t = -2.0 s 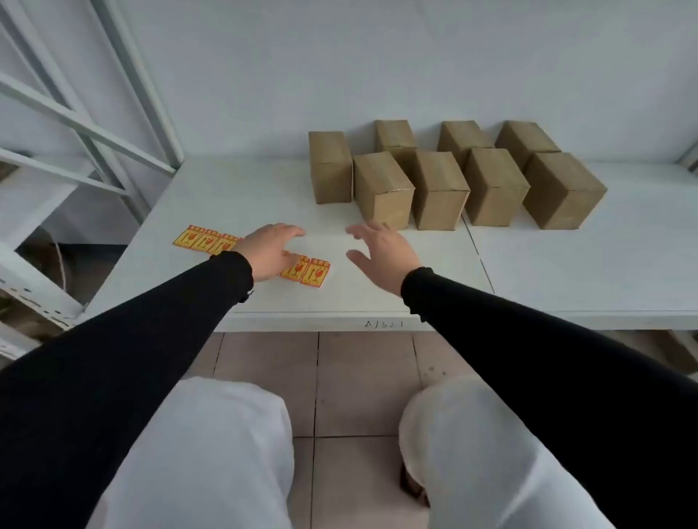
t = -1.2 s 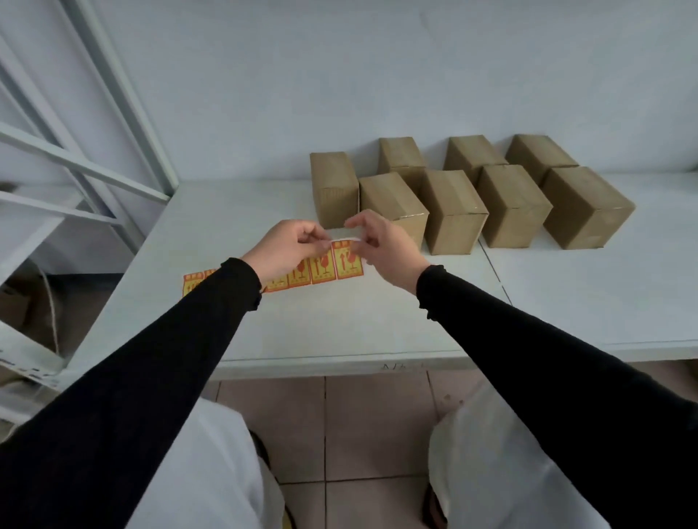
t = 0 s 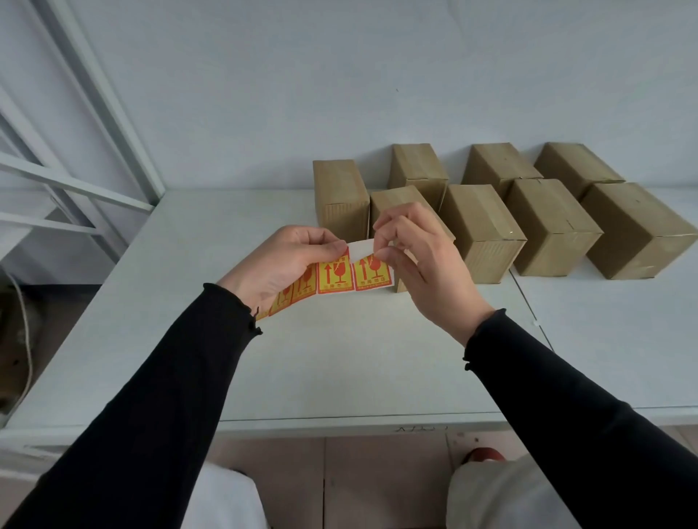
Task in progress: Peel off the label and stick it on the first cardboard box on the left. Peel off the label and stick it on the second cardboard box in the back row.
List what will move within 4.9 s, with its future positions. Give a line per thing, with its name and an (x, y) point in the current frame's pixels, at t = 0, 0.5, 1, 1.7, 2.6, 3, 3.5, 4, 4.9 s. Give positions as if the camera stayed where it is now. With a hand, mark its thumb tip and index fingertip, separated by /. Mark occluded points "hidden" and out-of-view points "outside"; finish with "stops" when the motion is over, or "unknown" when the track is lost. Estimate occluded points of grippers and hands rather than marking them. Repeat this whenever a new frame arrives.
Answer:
strip of fragile labels on white backing: (297, 290) (277, 305) (262, 319) (262, 319) (262, 319) (262, 319) (262, 319) (262, 319) (234, 330)
yellow and red fragile label: (372, 272) (387, 266) (375, 233) (349, 158) (340, 174) stops
yellow and red fragile label: (335, 275) (321, 280) (331, 321) (331, 321) (331, 321) (331, 321) (331, 321) (331, 321) (330, 328)
yellow and red fragile label: (305, 285) (296, 293) (305, 323) (305, 323) (305, 323) (305, 323) (305, 323) (305, 323) (310, 331)
yellow and red fragile label: (282, 300) (276, 307) (279, 327) (279, 327) (279, 327) (279, 327) (279, 327) (279, 327) hidden
left hand: (347, 248)/(348, 260) (328, 256)/(330, 270) (343, 227)/(349, 248) (343, 164)/(342, 173) (334, 180)/(323, 184) (335, 175)/(331, 166) (335, 177)/(333, 165) (309, 188)/(315, 181) (321, 325)/(314, 305)
right hand: (382, 243)/(382, 253) (394, 233)/(395, 243) (391, 219)/(394, 218) (361, 144)/(358, 145) (348, 160)/(347, 162) (353, 161)/(350, 159) (347, 183)/(350, 160) (384, 170)/(376, 174) (335, 328)/(350, 309)

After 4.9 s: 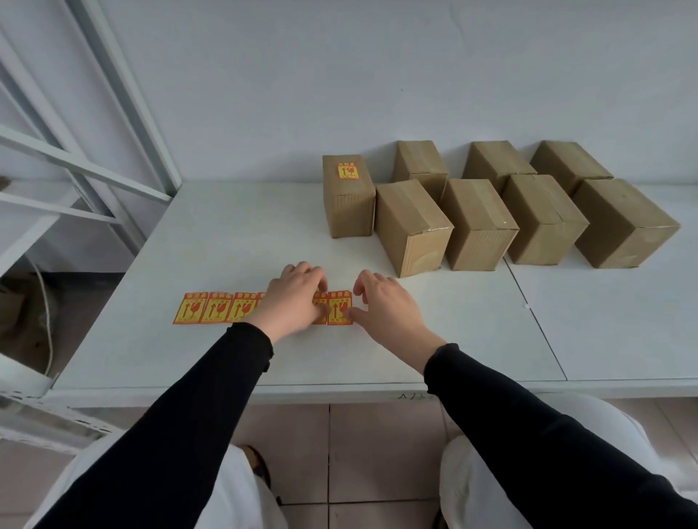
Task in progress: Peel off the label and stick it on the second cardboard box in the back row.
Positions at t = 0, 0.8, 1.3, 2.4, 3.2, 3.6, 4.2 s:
strip of fragile labels on white backing: (253, 308) (288, 306) (288, 305) (288, 309) (283, 301) (273, 319) (322, 321)
yellow and red fragile label: (339, 308) (351, 286) (352, 283) (353, 298) (338, 288) (367, 281) (393, 242)
yellow and red fragile label: (321, 310) (330, 294) (327, 291) (330, 302) (310, 291) (319, 312) (315, 312)
yellow and red fragile label: hidden (306, 300) (305, 297) (306, 305) (285, 300) (294, 316) (296, 318)
yellow and red fragile label: hidden (283, 309) (283, 307) (282, 311) (263, 311) (272, 320) hidden
left hand: (331, 305)/(324, 287) (336, 272)/(340, 271) (335, 270)/(340, 268) (346, 284)/(348, 278) (330, 279)/(330, 278) (331, 292)/(334, 290) (378, 253)/(376, 256)
right hand: (344, 307)/(358, 291) (352, 274)/(360, 266) (363, 264)/(366, 268) (352, 274)/(344, 269) (363, 271)/(362, 280) (385, 257)/(379, 261) (415, 224)/(398, 218)

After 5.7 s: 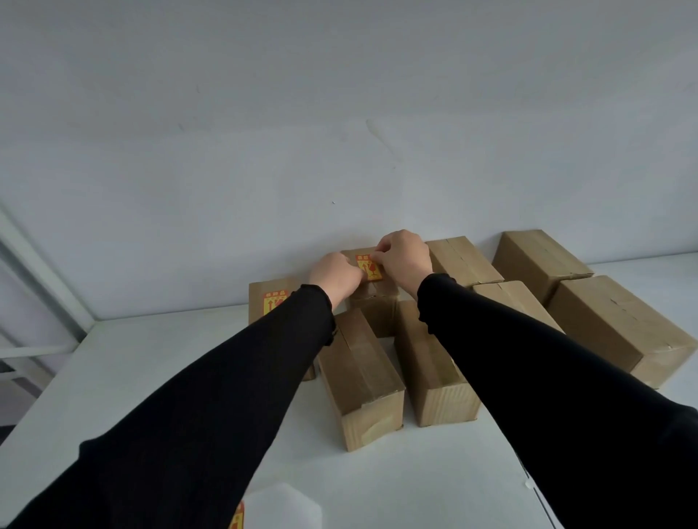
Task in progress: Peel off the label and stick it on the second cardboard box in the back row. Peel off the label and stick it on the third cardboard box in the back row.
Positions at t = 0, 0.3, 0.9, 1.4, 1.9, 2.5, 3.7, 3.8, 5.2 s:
strip of fragile labels on white backing: (267, 510) (267, 510) (267, 510) (267, 510) (267, 510) (214, 508) outside outside (309, 472)
yellow and red fragile label: (237, 517) (237, 517) (237, 517) (237, 517) (237, 517) (240, 514) outside outside (283, 468)
left hand: (363, 273)/(357, 278) (361, 273)/(356, 280) (362, 275)/(355, 276) (364, 274)/(360, 259) (299, 298)/(315, 293) outside/(206, 490) outside (237, 527)/(246, 527) (273, 481)/(266, 479)
right hand: (373, 251)/(374, 258) (375, 250)/(375, 255) (375, 258)/(380, 247) (375, 272)/(381, 254) (376, 284)/(368, 273) outside/(233, 501) (249, 511)/(261, 523) (256, 507)/(265, 525) (274, 481)/(289, 490)

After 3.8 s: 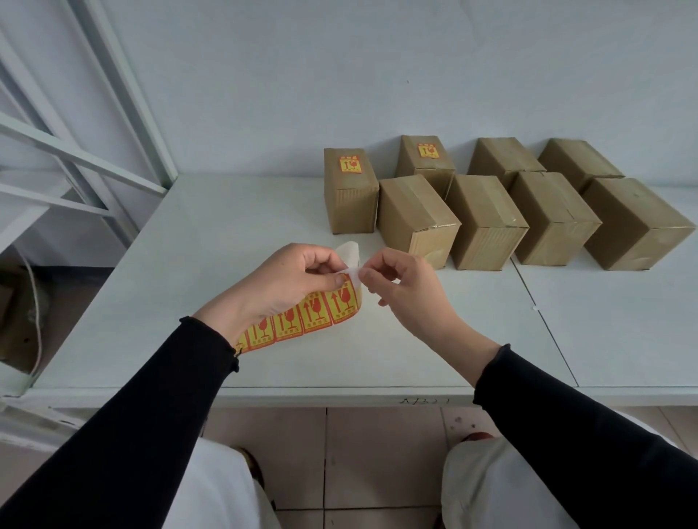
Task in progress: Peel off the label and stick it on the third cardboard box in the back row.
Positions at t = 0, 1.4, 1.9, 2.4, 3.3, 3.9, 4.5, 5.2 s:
strip of fragile labels on white backing: (303, 315) (379, 277) stops
yellow and red fragile label: (344, 300) (375, 252) (447, 221) (534, 120) (511, 149) stops
yellow and red fragile label: (287, 322) (277, 308) stops
left hand: (346, 277)/(352, 279) (376, 249)/(369, 250) (446, 211)/(448, 213) (540, 124)/(528, 131) (508, 154)/(505, 162) (511, 160)/(503, 165) (514, 152)/(504, 144) (497, 138)/(499, 129)
right hand: (361, 266)/(364, 280) (385, 238)/(385, 257) (469, 197)/(470, 203) (561, 95)/(562, 101) (520, 135)/(517, 138) (518, 141)/(518, 144) (525, 139)/(517, 140) (545, 145)/(540, 134)

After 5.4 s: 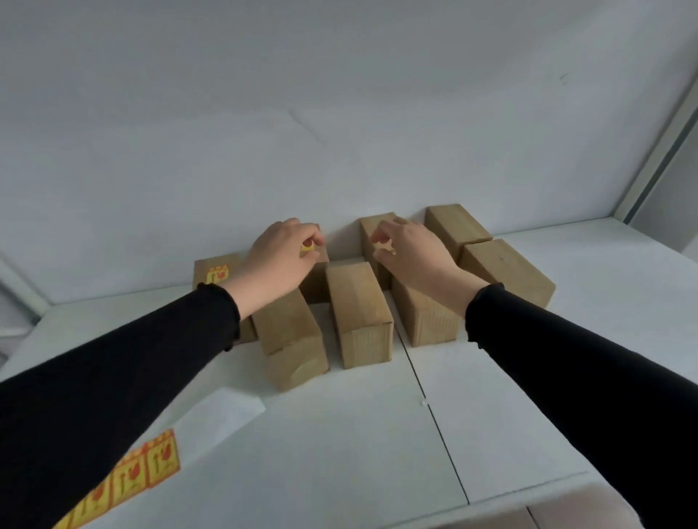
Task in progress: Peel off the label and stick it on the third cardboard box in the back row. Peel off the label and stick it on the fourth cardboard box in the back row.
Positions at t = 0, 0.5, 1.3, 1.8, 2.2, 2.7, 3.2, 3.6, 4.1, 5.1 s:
strip of fragile labels on white backing: (158, 458) (158, 458) (145, 476) (156, 473) (172, 461) (181, 460) (175, 434) (196, 420) (147, 441) (147, 441)
yellow and red fragile label: (162, 457) (162, 457) (154, 456) (160, 468) (144, 476) (141, 486) (117, 495) (176, 452) (282, 346) (463, 204)
yellow and red fragile label: (130, 476) (130, 476) (133, 482) (134, 493) (118, 505) (111, 518) (94, 500) (131, 473) hidden hidden
left hand: (315, 246)/(323, 242) (117, 453)/(129, 425) (119, 465)/(122, 466) (117, 472)/(134, 467) (112, 478)/(105, 486) (102, 491)/(119, 477) (94, 471)/(98, 478) (143, 443)/(143, 438) (260, 376)/(260, 376) (457, 216)/(454, 218)
right hand: (380, 246)/(375, 238) (180, 422)/(177, 405) (162, 449)/(157, 431) (160, 446)/(162, 444) (148, 445)/(153, 450) (137, 457)/(145, 460) (122, 473)/(129, 480) (181, 428)/(179, 437) (293, 328)/(297, 331) (470, 189)/(470, 190)

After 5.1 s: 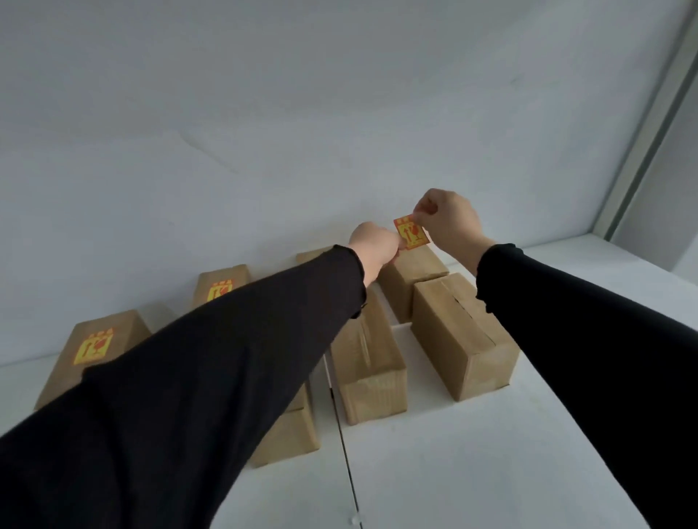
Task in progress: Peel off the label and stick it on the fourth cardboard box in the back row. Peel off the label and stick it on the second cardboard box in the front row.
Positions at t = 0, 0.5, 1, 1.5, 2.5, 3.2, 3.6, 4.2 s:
strip of fragile labels on white backing: outside outside outside outside outside (109, 510) (102, 522) (99, 520)
yellow and red fragile label: (411, 231) (411, 249) stops
left hand: (404, 246)/(400, 249) (408, 261)/(400, 260) (405, 259)/(395, 257) (403, 258)/(396, 243) (179, 363)/(192, 344) outside outside outside
right hand: (418, 214)/(417, 215) (417, 234)/(417, 235) (414, 240)/(414, 241) (424, 235)/(418, 236) (284, 343)/(279, 325) outside outside outside

